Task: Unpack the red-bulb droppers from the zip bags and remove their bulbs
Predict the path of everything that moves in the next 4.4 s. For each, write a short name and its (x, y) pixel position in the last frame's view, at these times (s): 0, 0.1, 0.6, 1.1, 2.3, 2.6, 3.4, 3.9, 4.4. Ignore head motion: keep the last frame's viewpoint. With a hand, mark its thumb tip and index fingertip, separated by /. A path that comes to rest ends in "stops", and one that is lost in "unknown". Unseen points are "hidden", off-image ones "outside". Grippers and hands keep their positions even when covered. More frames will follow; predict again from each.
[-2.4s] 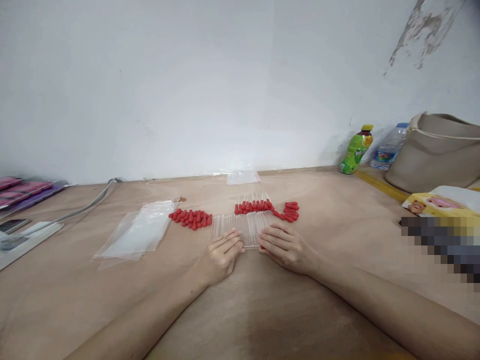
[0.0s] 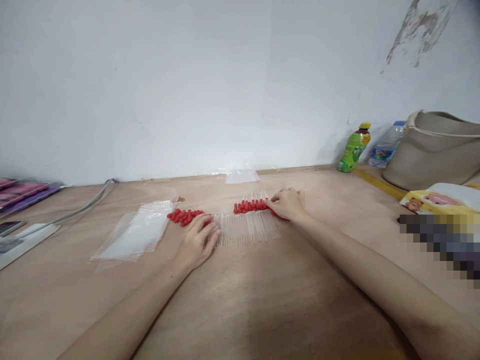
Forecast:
glass dropper with red bulb: (267, 200) (267, 200) (269, 200) (250, 233) (251, 245) (252, 246) (315, 197) (304, 201) (298, 202)
left hand: (217, 231)/(219, 224) (217, 231)/(221, 224) (218, 231)/(221, 223) (229, 237)/(235, 219) (240, 249)/(247, 245) (240, 251)/(247, 247) (215, 225)/(223, 218) (224, 238)/(228, 233) (221, 239)/(224, 235)
right hand: (267, 199)/(272, 204) (266, 199)/(271, 206) (270, 192)/(273, 203) (272, 233)/(268, 233) (261, 244)/(258, 242) (263, 246)/(260, 243) (301, 195)/(305, 189) (294, 202)/(293, 199) (294, 202)/(293, 202)

